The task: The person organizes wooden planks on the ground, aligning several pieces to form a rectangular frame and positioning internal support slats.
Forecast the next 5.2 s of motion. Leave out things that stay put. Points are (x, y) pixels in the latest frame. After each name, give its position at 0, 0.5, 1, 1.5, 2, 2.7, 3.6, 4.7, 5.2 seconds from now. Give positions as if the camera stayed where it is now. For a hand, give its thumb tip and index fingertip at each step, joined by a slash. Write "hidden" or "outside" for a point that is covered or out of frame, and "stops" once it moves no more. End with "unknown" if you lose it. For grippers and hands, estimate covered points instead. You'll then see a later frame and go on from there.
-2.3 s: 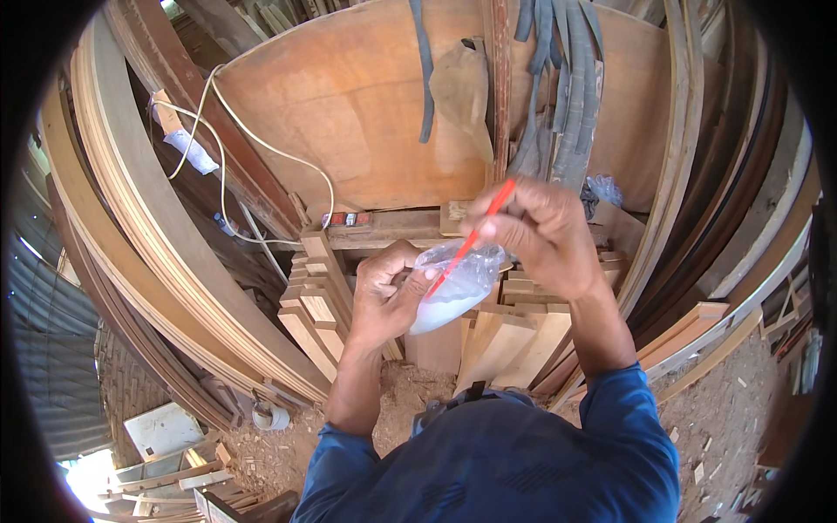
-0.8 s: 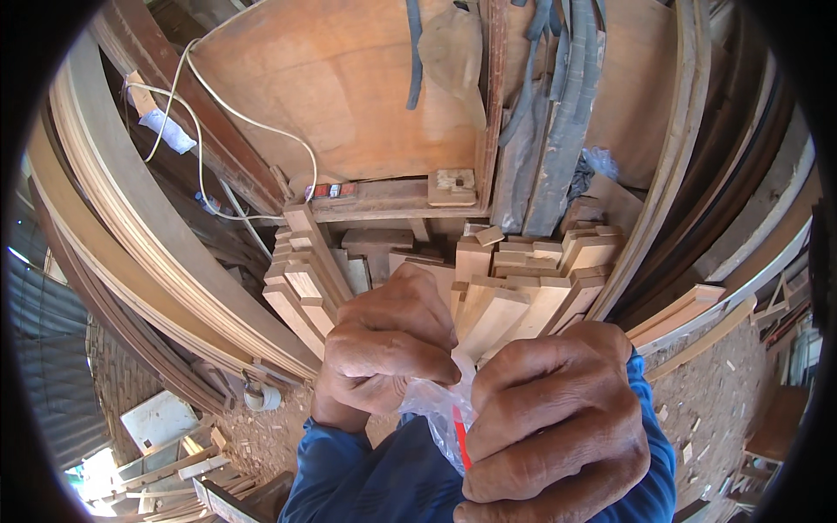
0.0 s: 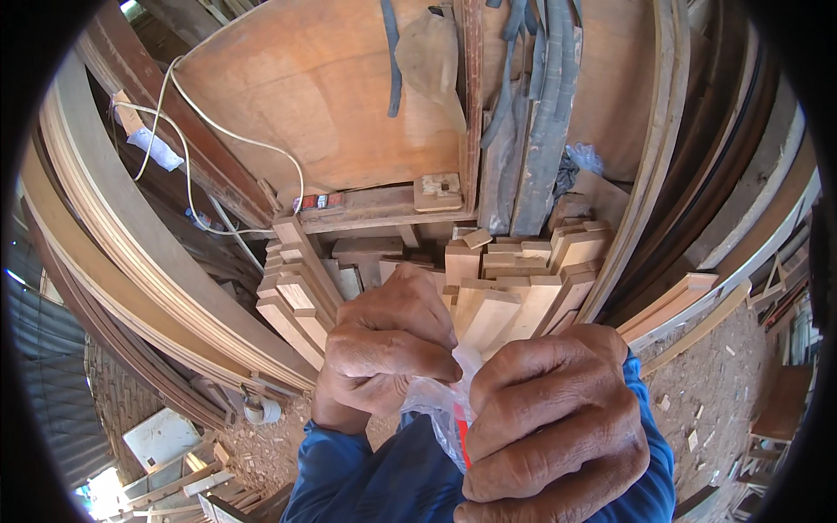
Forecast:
clear plastic drink bag with red straw: (442, 408) (466, 293) (478, 179) (476, 61) outside (443, 146) (306, 351) (320, 324) (328, 293)
left hand: (453, 380)/(452, 375) (448, 273)/(444, 267) (457, 134)/(456, 145) (448, 5)/(447, 21) outside (428, 97)/(427, 108) (284, 346)/(296, 314) (321, 299)/(321, 287) (327, 262)/(328, 250)
right hand: outside/(482, 513) (582, 331)/(537, 158) (497, 138)/(480, 124) (479, 13)/(476, 10) outside (477, 82)/(470, 69) (230, 426)/(239, 420) (219, 403)/(224, 389) (242, 341)/(256, 327)

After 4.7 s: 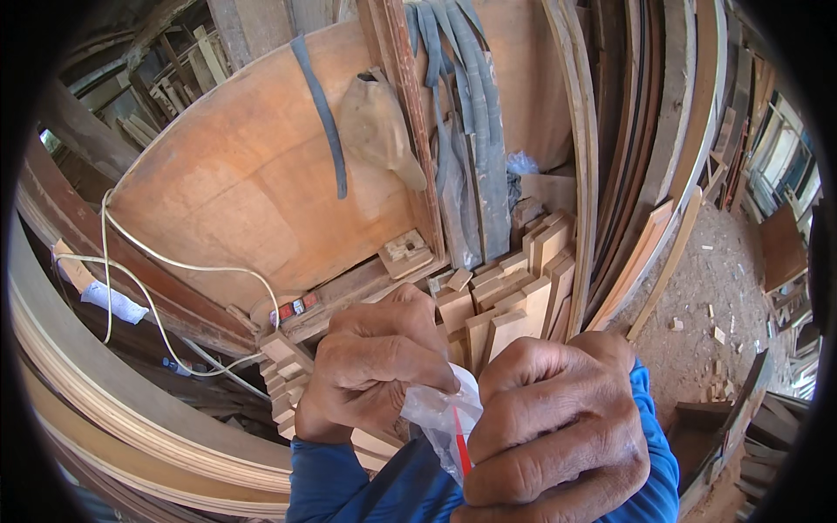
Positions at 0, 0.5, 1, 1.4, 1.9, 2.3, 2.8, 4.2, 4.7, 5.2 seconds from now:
clear plastic drink bag with red straw: (445, 416) (414, 390) (433, 246) (440, 174) (413, 13) (399, 17) (400, 15) (401, 34) stops
left hand: (454, 392)/(453, 381) (428, 357)/(422, 347) (414, 207)/(418, 221) (409, 139)/(418, 141) outside outside outside (352, 238)/(349, 237) (483, 396)/(483, 382) (512, 401)/(507, 389)
right hand: outside/(474, 517) (459, 467)/(466, 445) (457, 240)/(448, 204) (437, 133)/(426, 132) outside outside outside (543, 194)/(543, 200) (549, 442)/(554, 448) (586, 431)/(584, 432)

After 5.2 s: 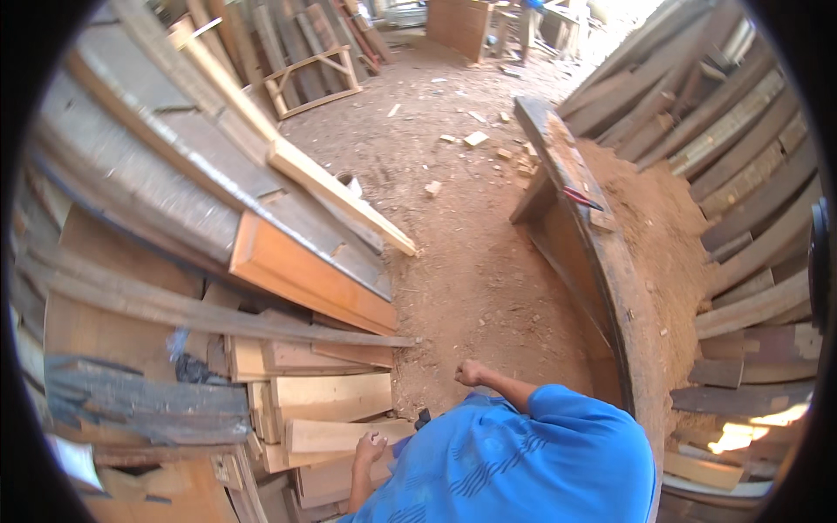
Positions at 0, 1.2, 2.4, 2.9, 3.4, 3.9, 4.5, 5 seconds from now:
left hand: (386, 439)/(376, 434) (402, 180)/(402, 184) (446, 68)/(444, 70) (487, 49)/(486, 51) (498, 64)/(495, 66) (563, 44)/(563, 46) (554, 52)/(552, 54) (593, 49)/(592, 51)
right hand: (455, 378)/(459, 376) (510, 252)/(516, 259) (511, 134)/(508, 137) (533, 73)/(536, 79) (558, 81)/(559, 84) (569, 80)/(567, 80) (650, 51)/(658, 51) (670, 56)/(670, 53)

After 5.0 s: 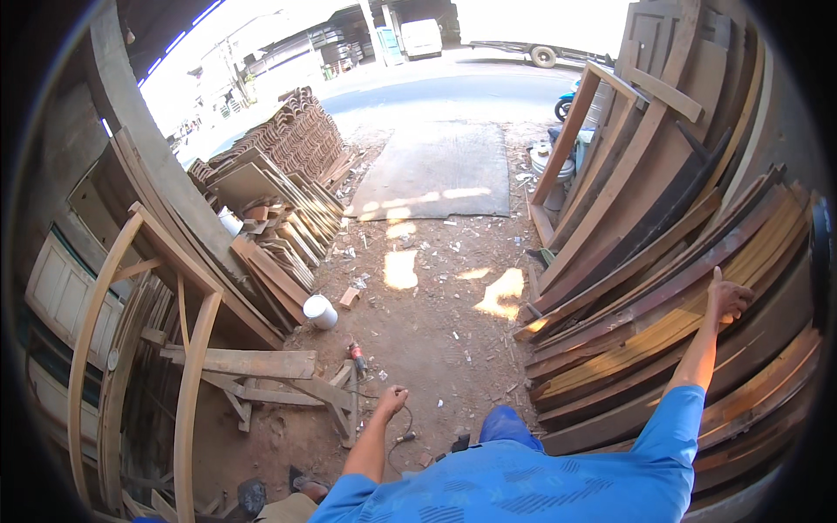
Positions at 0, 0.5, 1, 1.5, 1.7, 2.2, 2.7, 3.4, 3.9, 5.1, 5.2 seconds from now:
long grooved wooden plank with notched end: (680, 322) (662, 335) (532, 160) (484, 101) (459, 90) (417, 126) (442, 124) (407, 123) (386, 133) (356, 126) (351, 127)
left hand: (407, 391)/(404, 392) (419, 374)/(418, 381) (414, 303)/(415, 308) (426, 207)/(416, 193) (425, 163)/(411, 151) (402, 172)/(396, 174) (413, 152)/(411, 157) (398, 130)/(399, 139) (389, 118)/(386, 128) (360, 112)/(362, 118) (356, 113)/(359, 120)
right hand: (720, 269)/(753, 295) (707, 262)/(728, 278) (506, 151)/(506, 154) (449, 90)/(452, 91) (428, 90)/(429, 92) (403, 102)/(400, 108) (427, 100)/(425, 106) (412, 101)/(411, 105) (456, 119)/(454, 120) (400, 98)/(400, 99) (397, 99)/(398, 100)

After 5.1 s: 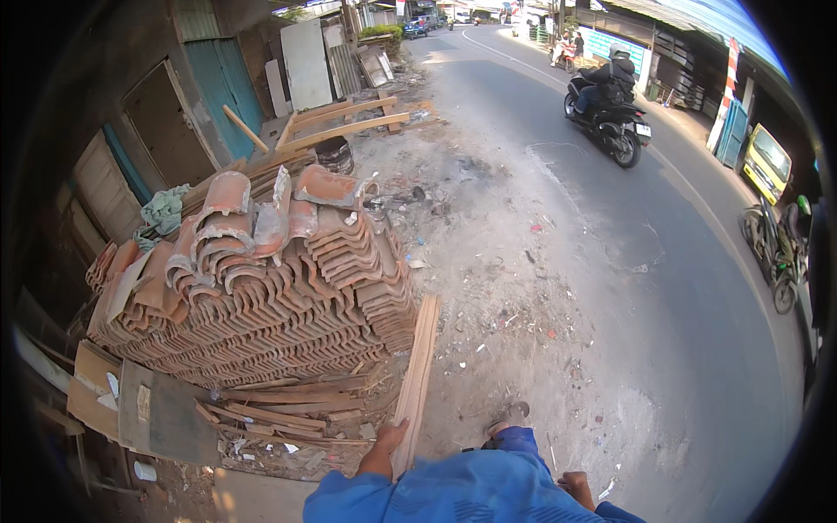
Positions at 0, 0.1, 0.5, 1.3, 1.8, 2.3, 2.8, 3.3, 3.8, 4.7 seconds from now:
long grooved wooden plank with notched end: (413, 392) (420, 366) (444, 290) (427, 202) (437, 175) (426, 136) (431, 118) (428, 103) (429, 94) (421, 81)
left hand: (409, 422)/(395, 434) (415, 398)/(402, 414) (439, 358)/(430, 382) (425, 207)/(420, 223) (437, 190)/(436, 207) (427, 135)/(423, 147) (435, 124)/(436, 136) (428, 107)/(428, 116) (428, 94)/(426, 102) (421, 80)/(420, 86)
right hand: (561, 479)/(560, 479) (580, 447)/(578, 448) (570, 295)/(568, 298) (554, 240)/(553, 243) (494, 129)/(494, 132) (509, 154)/(511, 155) (493, 110)/(493, 113) (482, 105)/(482, 107) (488, 99)/(489, 100) (464, 84)/(464, 85)

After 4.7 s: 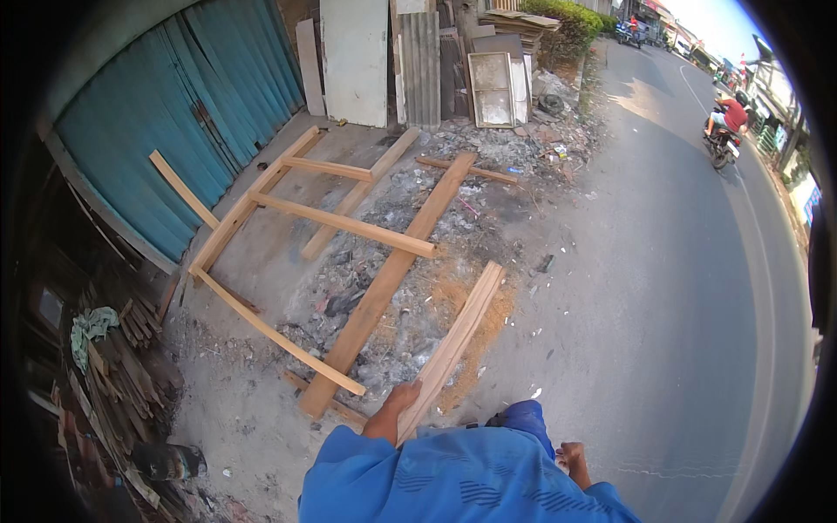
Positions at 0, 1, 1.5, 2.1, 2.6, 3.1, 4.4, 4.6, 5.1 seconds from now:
long grooved wooden plank with notched end: (442, 360) (474, 191) (413, 156) (380, 111) (338, 78) (372, 87) (404, 186) stops
left hand: (424, 380)/(414, 388) (469, 194)/(458, 207) (452, 134)/(443, 134) (390, 109)/(389, 115) (342, 78)/(341, 82) (367, 95)/(360, 100) (381, 215)/(380, 216) (377, 216)/(375, 217) (369, 218)/(374, 224)
right hand: (561, 445)/(559, 448) (492, 175)/(490, 162) (460, 146)/(465, 147) (415, 108)/(423, 112) (362, 71)/(360, 71) (380, 60)/(378, 66) (429, 149)/(428, 155) (425, 153)/(426, 160) (418, 155)/(419, 162)

